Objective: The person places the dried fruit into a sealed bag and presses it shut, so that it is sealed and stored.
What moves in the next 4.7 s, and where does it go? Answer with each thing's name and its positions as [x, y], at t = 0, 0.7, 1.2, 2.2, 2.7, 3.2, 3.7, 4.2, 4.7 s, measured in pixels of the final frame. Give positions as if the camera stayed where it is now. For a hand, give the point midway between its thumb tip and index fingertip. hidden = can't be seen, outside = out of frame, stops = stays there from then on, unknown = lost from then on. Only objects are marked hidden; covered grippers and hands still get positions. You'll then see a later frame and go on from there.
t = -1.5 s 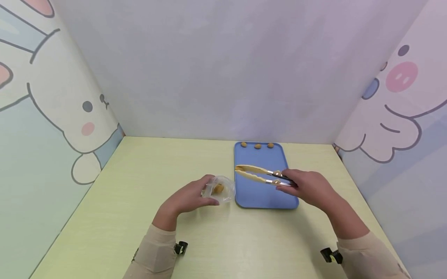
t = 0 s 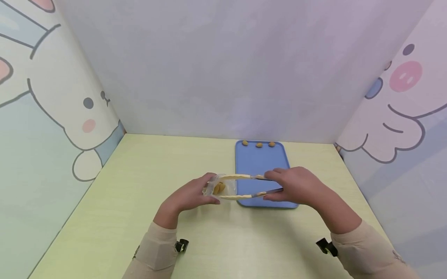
yellow-tipped metal tongs: [254, 187] [271, 160] [284, 151] [285, 153] [285, 154] [285, 154] [288, 154] stops
right hand: [268, 194] [285, 173] [293, 162] [293, 161] [292, 163] [292, 163] [295, 164] [296, 166] [297, 169]

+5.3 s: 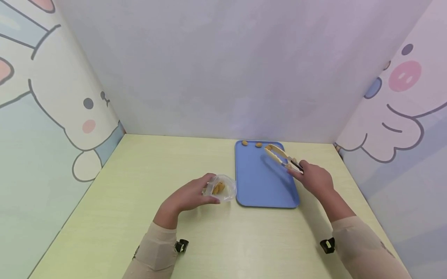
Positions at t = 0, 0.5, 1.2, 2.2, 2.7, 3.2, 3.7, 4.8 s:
yellow-tipped metal tongs: [286, 160] [284, 163] [283, 168] [274, 175] [263, 180] [254, 190] [251, 193] [276, 160]
brown dried fruit piece: [270, 147] [268, 150] [264, 154] [251, 161] [237, 166] [227, 179] hidden hidden
right hand: [298, 174] [297, 179] [296, 184] [289, 193] [280, 198] [274, 206] [267, 205] [288, 173]

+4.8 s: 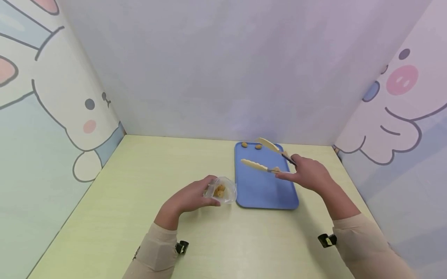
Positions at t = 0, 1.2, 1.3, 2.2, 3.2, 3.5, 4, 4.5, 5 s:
yellow-tipped metal tongs: [276, 161] [274, 159] [274, 159] [271, 156] [271, 157] [273, 158] [273, 159] [273, 165] [271, 169]
brown dried fruit piece: [258, 146] [258, 146] [258, 146] [259, 146] [259, 148] [260, 147] [258, 149] [256, 153] [254, 158]
right hand: [288, 174] [280, 166] [280, 166] [277, 165] [280, 168] [283, 169] [284, 173] [286, 179] [287, 184]

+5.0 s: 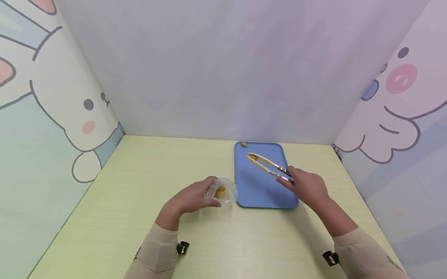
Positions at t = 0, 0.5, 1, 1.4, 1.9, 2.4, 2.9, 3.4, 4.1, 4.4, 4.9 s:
yellow-tipped metal tongs: [271, 168] [268, 173] [264, 180] [257, 186] [251, 191] [256, 187] [263, 165] [267, 153] [263, 150] [262, 150] [260, 153]
brown dried fruit piece: [254, 157] [248, 162] [240, 173] [233, 182] [224, 189] hidden hidden hidden hidden hidden hidden
right hand: [287, 184] [287, 188] [281, 191] [276, 196] [268, 199] [269, 194] [275, 178] [276, 165] [272, 156] [270, 158] [266, 163]

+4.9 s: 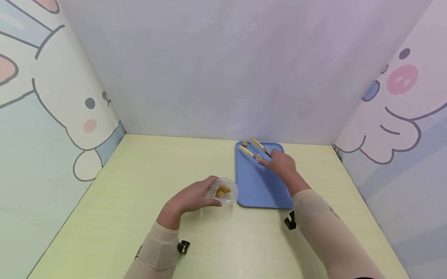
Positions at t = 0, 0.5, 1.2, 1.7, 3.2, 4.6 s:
yellow-tipped metal tongs: [261, 153] [259, 152] [261, 151] [266, 152] [275, 165] [258, 194]
brown dried fruit piece: [244, 144] [245, 144] [247, 142] [250, 141] [252, 150] [226, 186]
right hand: [267, 163] [266, 161] [269, 160] [274, 163] [288, 182] [278, 204]

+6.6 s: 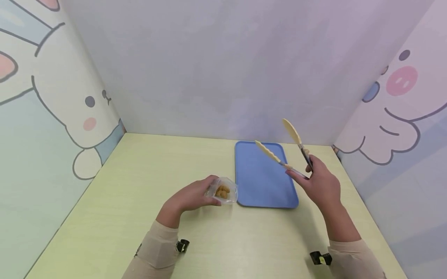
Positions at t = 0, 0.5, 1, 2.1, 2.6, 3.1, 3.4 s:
yellow-tipped metal tongs: [293, 157] [306, 156] [312, 168] [312, 184] stops
clear zip bag: [223, 191] [222, 190] [222, 191] [223, 184] [231, 193] [234, 198] [235, 197]
left hand: [220, 194] [220, 194] [221, 194] [221, 183] [226, 186] [229, 188] [230, 189]
right hand: [300, 172] [311, 169] [320, 179] [308, 171] [254, 189] [249, 196] [251, 195]

